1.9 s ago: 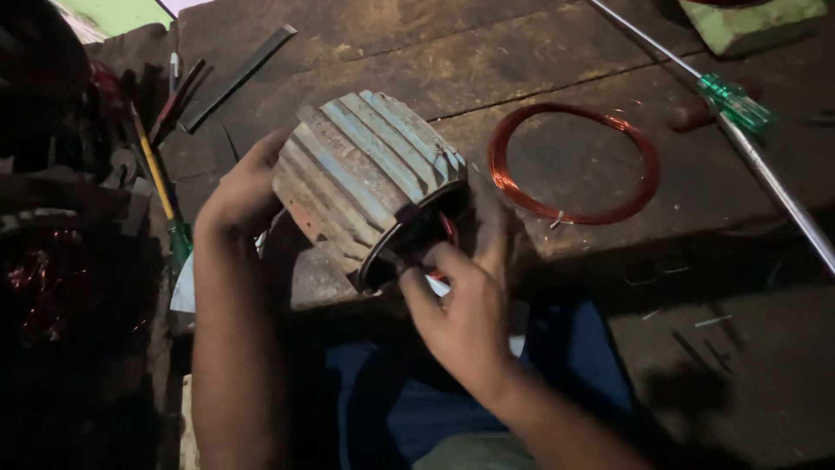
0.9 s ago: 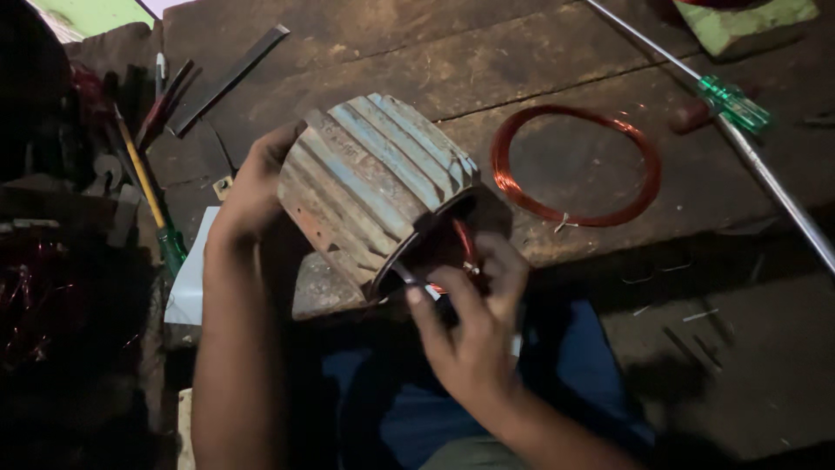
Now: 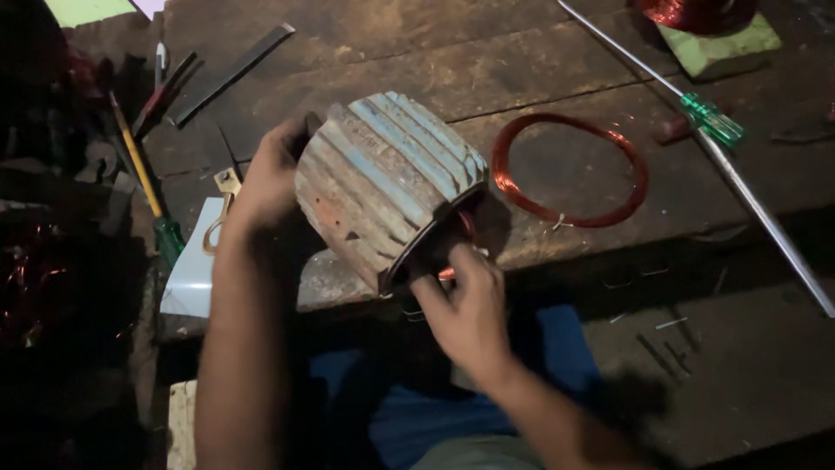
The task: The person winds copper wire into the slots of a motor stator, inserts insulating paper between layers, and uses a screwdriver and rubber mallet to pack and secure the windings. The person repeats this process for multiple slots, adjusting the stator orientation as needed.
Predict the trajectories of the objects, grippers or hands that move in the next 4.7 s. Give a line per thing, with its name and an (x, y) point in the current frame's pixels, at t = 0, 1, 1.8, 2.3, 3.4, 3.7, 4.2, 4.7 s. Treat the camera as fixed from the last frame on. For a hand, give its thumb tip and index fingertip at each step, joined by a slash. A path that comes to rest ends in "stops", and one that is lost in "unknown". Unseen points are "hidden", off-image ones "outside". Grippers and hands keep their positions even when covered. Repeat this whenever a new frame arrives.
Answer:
finned metal motor stator: (390, 187) (383, 194) (364, 176) (373, 182) (358, 170) (362, 168) (336, 162) (340, 168)
tied copper wire coil: (459, 245) (449, 264) hidden hidden (475, 211) (487, 209) (475, 208) (475, 210)
left hand: (342, 161)/(339, 138) (333, 172)/(333, 121) (300, 145)/(309, 140) (335, 173)/(318, 166) (295, 144)/(298, 120) (272, 115)/(276, 93) (262, 155)/(264, 124) (264, 153)/(268, 128)
right hand: (418, 271)/(448, 276) (430, 281)/(454, 237) (458, 223)/(458, 177) (493, 220)/(487, 193) (471, 210)/(487, 188) (480, 188)/(495, 174) (468, 181)/(476, 155) (473, 185)/(505, 145)

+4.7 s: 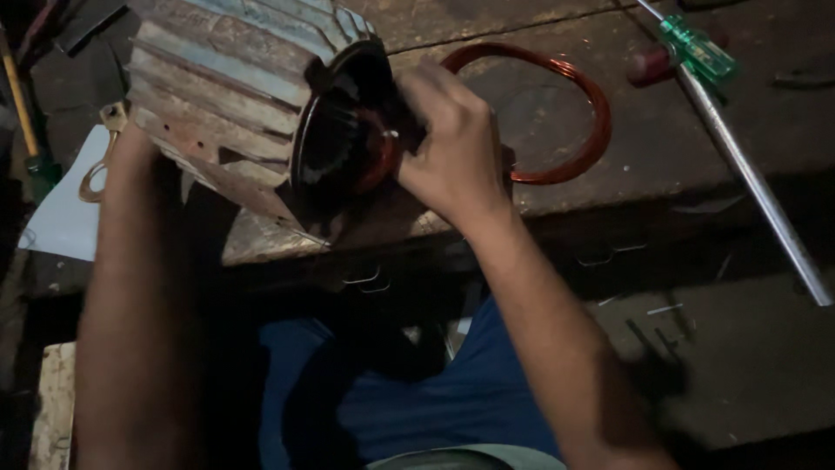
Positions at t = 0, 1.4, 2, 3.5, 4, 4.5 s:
finned metal motor stator: (257, 107) (248, 118) (258, 122) (277, 108) stops
tied copper wire coil: (374, 150) (375, 157) (378, 159) (394, 160) stops
left hand: (194, 93)/(202, 66) (174, 85)/(189, 67) (173, 77)/(193, 65) (209, 55)/(226, 49) (208, 60)/(201, 24) (237, 82)/(248, 73)
right hand: (364, 117)/(399, 70) (360, 134)/(384, 112) (352, 137)/(388, 111) (368, 111)/(379, 102) (370, 115)/(374, 100) (373, 104)/(386, 81)

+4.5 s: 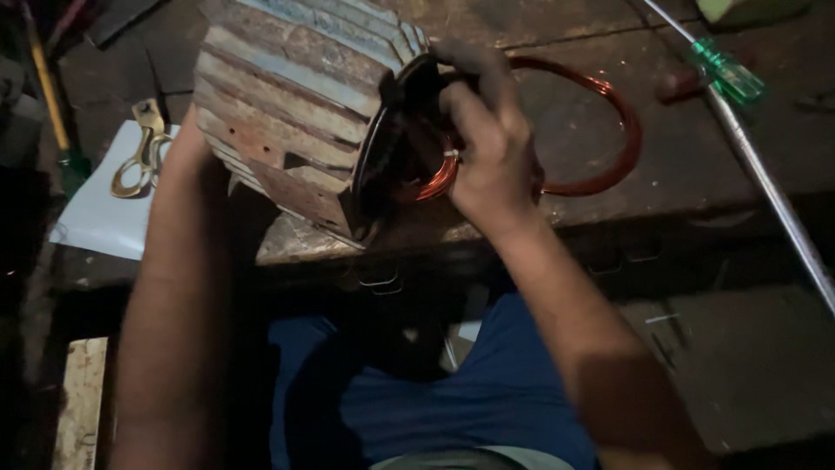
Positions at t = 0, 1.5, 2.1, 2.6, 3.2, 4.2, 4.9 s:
finned metal motor stator: (311, 114) (305, 134) (301, 128) (294, 133) (299, 134) (281, 137) (280, 136)
tied copper wire coil: (434, 166) (417, 178) (411, 174) (405, 177) (409, 181) stops
right hand: (416, 113)/(432, 92) (400, 157)/(427, 134) (400, 157)/(424, 127) (384, 141)/(409, 114) (378, 139)/(399, 107) (387, 144)/(410, 119) (394, 135)/(419, 125)

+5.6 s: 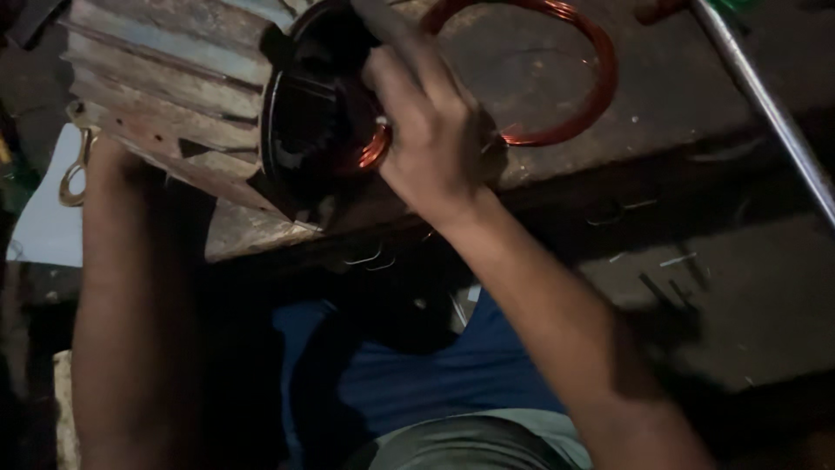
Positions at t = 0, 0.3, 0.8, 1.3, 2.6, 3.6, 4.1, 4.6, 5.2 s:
finned metal motor stator: (215, 91) (207, 93) (212, 102) (218, 95) (220, 89) (213, 94) (233, 86) stops
right hand: (350, 79)/(371, 74) (322, 115)/(344, 69) (338, 123)/(364, 90) (333, 107)/(354, 74) (373, 70)/(358, 69) (325, 113)/(350, 74) (303, 74)/(328, 32) (325, 105)/(329, 71) (367, 63)/(356, 60)

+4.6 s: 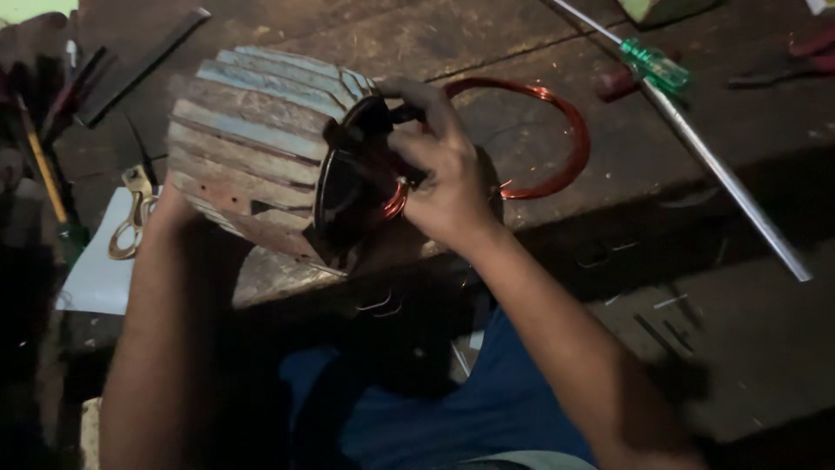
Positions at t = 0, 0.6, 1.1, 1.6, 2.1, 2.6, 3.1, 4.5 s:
finned metal motor stator: (278, 154) (275, 153) (276, 156) (273, 154) (267, 155) (269, 158) (268, 165) (300, 148)
tied copper wire coil: (390, 192) (396, 202) (394, 197) (382, 196) (390, 204) (392, 209) (396, 210) (358, 227)
left hand: (222, 137)/(235, 121) (220, 119)/(235, 93) (233, 124)/(248, 104) (193, 114)/(217, 107) (203, 126)/(222, 118) (199, 141)/(217, 132) (201, 138)/(217, 128) (247, 104)/(267, 94)
right hand: (365, 173)/(370, 147) (398, 140)/(391, 138) (377, 190)/(394, 158) (415, 169)/(398, 150) (400, 161)/(400, 140) (421, 172)/(392, 158) (420, 171)/(404, 164) (601, 89)/(637, 37)

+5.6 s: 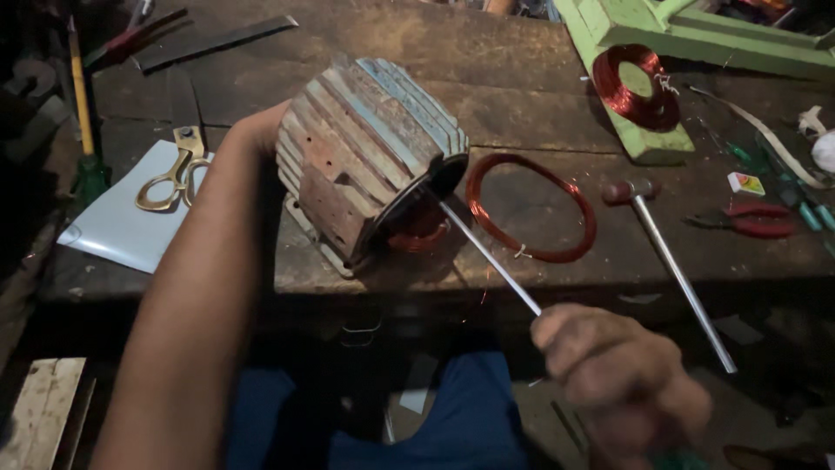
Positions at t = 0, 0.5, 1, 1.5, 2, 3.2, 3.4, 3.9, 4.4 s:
finned metal motor stator: (372, 159) (377, 165) (373, 165) (367, 165) (371, 173) (369, 178) (372, 180) (368, 187) (362, 184)
tied copper wire coil: (417, 232) (417, 232) (417, 232) (417, 232) (417, 232) (417, 232) (417, 232) (415, 246) (419, 250)
long green-handled screwdriver: (528, 302) (533, 338) (545, 349) (520, 319) (560, 339) (555, 397) (627, 314) (453, 85) (453, 85)
left hand: (341, 122)/(360, 117) (351, 120)/(374, 116) (344, 114)/(366, 115) (338, 121)/(358, 121) (348, 114)/(368, 115) (341, 123)/(359, 111) (342, 152)/(356, 124) (333, 144)/(342, 131) (327, 119)/(347, 112)
right hand: (628, 452)/(605, 425) outside (654, 447)/(597, 459) (545, 461)/(556, 441) outside/(592, 456) outside (592, 440)/(591, 406) (459, 227)/(462, 227) (465, 240)/(449, 224)

